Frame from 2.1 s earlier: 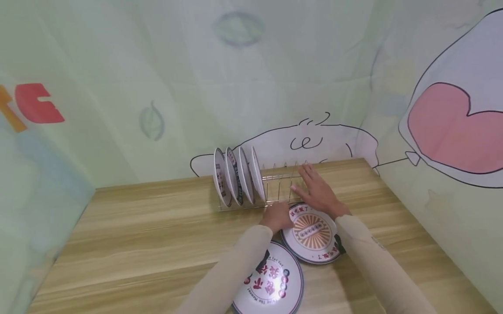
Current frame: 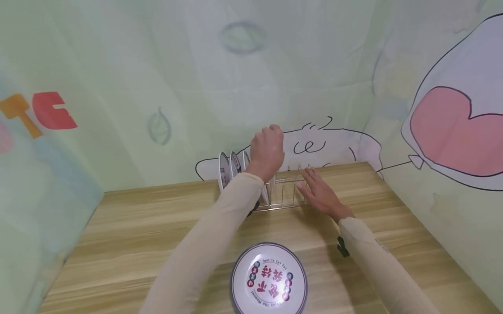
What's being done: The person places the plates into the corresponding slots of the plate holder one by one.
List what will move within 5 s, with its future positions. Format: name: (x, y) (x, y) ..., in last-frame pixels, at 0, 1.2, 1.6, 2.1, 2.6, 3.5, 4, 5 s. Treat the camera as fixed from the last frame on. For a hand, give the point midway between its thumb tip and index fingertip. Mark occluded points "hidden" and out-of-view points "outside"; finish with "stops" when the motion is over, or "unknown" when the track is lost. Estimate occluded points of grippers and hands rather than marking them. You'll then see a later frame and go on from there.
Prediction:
white plate with orange sunburst: hidden hidden hidden (278, 190) (277, 192) (276, 193) (270, 182) (270, 182)

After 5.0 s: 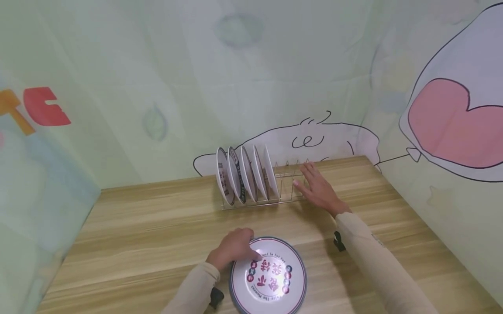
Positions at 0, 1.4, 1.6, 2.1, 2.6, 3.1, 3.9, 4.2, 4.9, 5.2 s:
white plate with red characters: (268, 275) (278, 187) (280, 175) (282, 169) (286, 179) (290, 182) (288, 185) (288, 187) (287, 177) (287, 177)
left hand: (248, 250) (261, 160) (264, 153) (268, 137) (276, 140) (281, 152) (279, 156) (280, 155) (278, 152) (253, 149)

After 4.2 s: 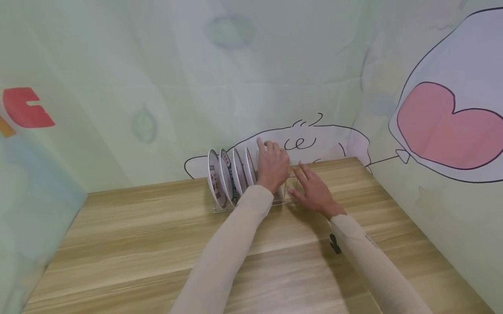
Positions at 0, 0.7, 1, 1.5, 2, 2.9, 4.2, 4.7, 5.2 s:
white plate with orange sunburst: (262, 169) (262, 169) (262, 169) (262, 169) (262, 179) (256, 188) (239, 189) (235, 187) (236, 187)
white plate with red characters: (280, 189) (278, 180) (278, 180) (278, 180) (274, 179) (268, 190) (255, 199) (250, 204) (250, 203)
metal wire plate rack: (279, 198) (279, 198) (279, 198) (279, 198) (261, 200) (253, 212) (243, 216) (240, 220) (240, 221)
left hand: (272, 157) (270, 154) (245, 151) (227, 163) (223, 162) (211, 164) (205, 157) (201, 159) (209, 165)
right hand: (282, 178) (283, 175) (283, 173) (282, 174) (281, 178) (276, 183) (262, 202) (257, 205) (254, 209)

